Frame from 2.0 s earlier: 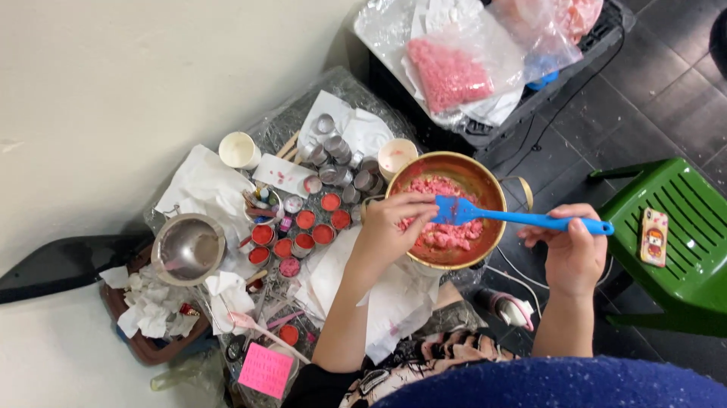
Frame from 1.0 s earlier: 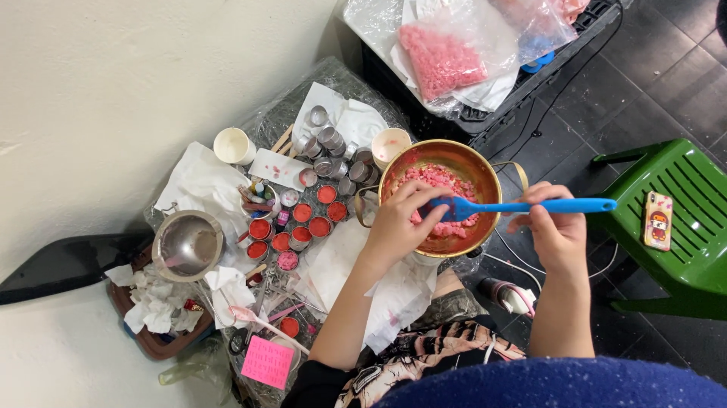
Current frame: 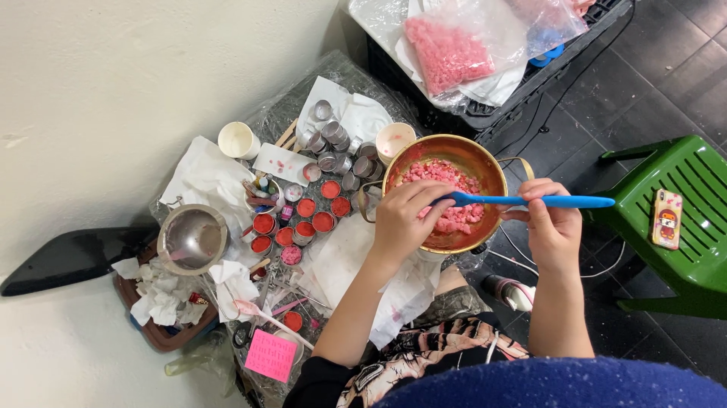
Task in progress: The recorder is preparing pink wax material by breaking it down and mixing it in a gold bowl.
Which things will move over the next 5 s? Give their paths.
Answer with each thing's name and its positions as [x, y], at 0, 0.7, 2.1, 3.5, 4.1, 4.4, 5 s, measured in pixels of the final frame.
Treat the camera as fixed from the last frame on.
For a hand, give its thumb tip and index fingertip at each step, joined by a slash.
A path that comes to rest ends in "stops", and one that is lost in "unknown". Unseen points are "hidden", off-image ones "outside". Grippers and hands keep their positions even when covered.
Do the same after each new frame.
blue silicone spatula: [517, 201] [520, 196] [510, 188] [510, 188] [514, 187] stops
left hand: [452, 203]/[452, 189] [434, 202]/[424, 177] [437, 190]/[437, 183] [436, 207]/[434, 199] [435, 198]/[431, 188] [431, 194]/[428, 189] [445, 207]/[442, 190]
right hand: [535, 198]/[529, 195] [552, 190]/[541, 188] [548, 183]/[536, 180] [544, 179]/[532, 178] [548, 181]/[537, 183] [548, 181]/[538, 183] [544, 184]/[537, 190]

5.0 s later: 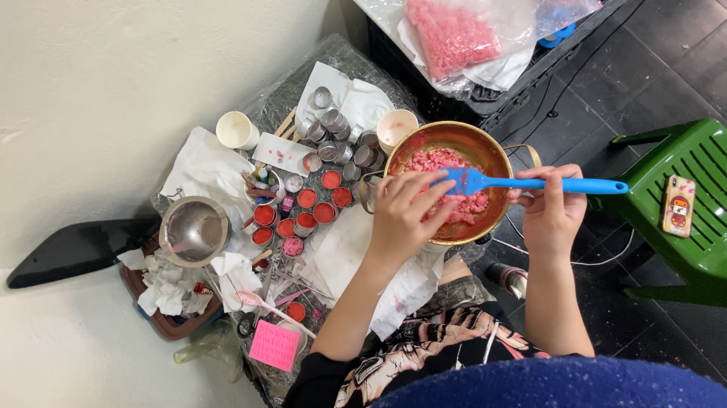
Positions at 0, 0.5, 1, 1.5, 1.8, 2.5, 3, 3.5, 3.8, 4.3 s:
blue silicone spatula: [525, 184] [523, 186] [522, 187] [523, 187] [521, 186] [499, 183] [475, 176] [471, 194] [470, 198] [476, 191]
left hand: [450, 200]/[447, 182] [449, 197]/[446, 194] [453, 205]/[448, 199] [451, 209]/[447, 201] [458, 206]/[445, 172] [449, 208]/[455, 187] [415, 174]/[423, 165] [434, 177]/[435, 172] [437, 187]/[443, 173] [441, 186]/[428, 154]
right hand: [556, 175]/[549, 181] [547, 178]/[541, 177] [543, 179]/[537, 178] [544, 177]/[538, 178] [552, 178]/[543, 177] [537, 167]/[524, 170] [476, 188]/[486, 163] [474, 199]/[462, 179] [473, 207]/[461, 186] [472, 200]/[467, 177]

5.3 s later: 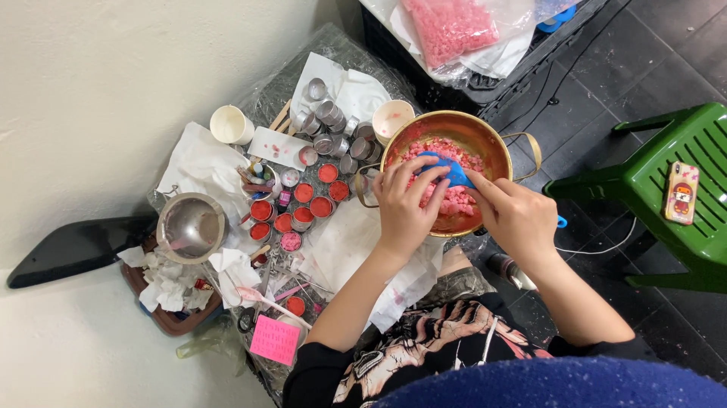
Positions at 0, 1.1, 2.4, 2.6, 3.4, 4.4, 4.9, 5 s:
blue silicone spatula: [477, 186] [475, 193] [489, 177] [491, 179] [486, 190] stops
left hand: [446, 183]/[444, 170] [447, 195]/[451, 177] [426, 185]/[430, 175] [429, 192]/[439, 185] [437, 179]/[433, 159] [424, 187]/[424, 178] [439, 187]/[440, 173] [441, 186]/[437, 176]
right hand: [470, 190]/[467, 170] [475, 199]/[468, 180] [481, 184]/[483, 164] [483, 185]/[483, 165] [475, 193]/[475, 179] [478, 184]/[481, 176] [465, 191]/[477, 183] [464, 194]/[472, 185]

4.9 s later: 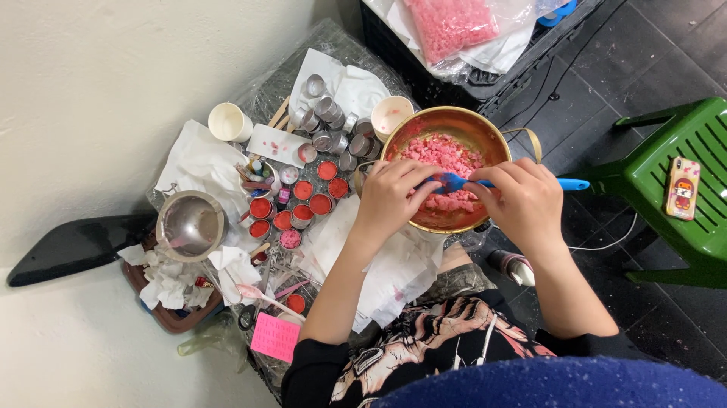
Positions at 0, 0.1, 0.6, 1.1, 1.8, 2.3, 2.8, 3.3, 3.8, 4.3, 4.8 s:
blue silicone spatula: [491, 184] [491, 187] [492, 185] [490, 187] [491, 188] [490, 187] [497, 184] [508, 186] [515, 179] [507, 185] [505, 192]
left hand: [439, 185]/[440, 170] [440, 183]/[436, 173] [425, 170]/[430, 155] [452, 203]/[454, 167] [446, 197]/[450, 172] [445, 194]/[448, 171] [441, 197]/[437, 157] [438, 188]/[442, 175] [435, 188]/[436, 178] [426, 175]/[428, 158] [435, 184]/[435, 170]
right hand: [465, 188]/[477, 181] [463, 191]/[472, 182] [466, 186]/[476, 178] [463, 196]/[471, 177] [462, 196]/[467, 177] [461, 194]/[466, 177] [472, 187]/[478, 168] [479, 186]/[489, 172] [490, 180]/[500, 163] [475, 189]/[485, 171] [469, 197]/[474, 180]

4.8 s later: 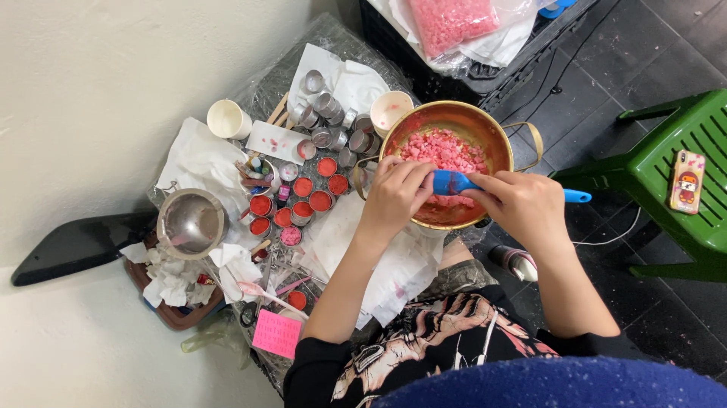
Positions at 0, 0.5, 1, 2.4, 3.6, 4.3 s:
blue silicone spatula: [503, 188] [502, 184] [486, 182] [493, 178] [303, 246] [249, 269]
left hand: [432, 180]/[432, 167] [411, 176]/[420, 161] [440, 182]/[441, 162] [422, 188]/[421, 181] [291, 243]/[309, 231] [238, 269]/[242, 251]
right hand: [467, 194]/[472, 176] [473, 189]/[482, 172] [466, 189]/[460, 163] [474, 178]/[484, 158] [315, 265]/[308, 218] [288, 266]/[296, 264]

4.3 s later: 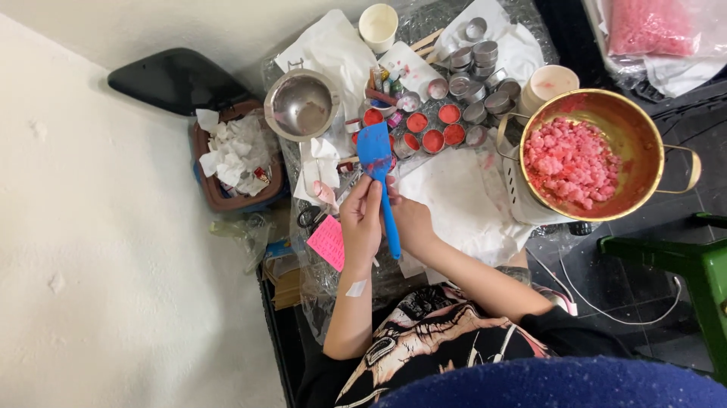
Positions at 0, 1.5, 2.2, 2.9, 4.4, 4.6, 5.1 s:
blue silicone spatula: [383, 190] [609, 176] [610, 175] [604, 176] [599, 175] [609, 183] [615, 191]
left hand: [375, 185]/[383, 171] [628, 169]/[631, 157] [618, 171]/[628, 149] [615, 172]/[627, 145] [609, 165]/[615, 143] [617, 175]/[625, 152] [615, 170]/[624, 161]
right hand: [384, 210]/[390, 211] [614, 185]/[620, 190] [621, 168]/[649, 157] [626, 162]/[639, 157] [644, 162]/[643, 149] [649, 167]/[649, 164] [662, 171]/[668, 179]

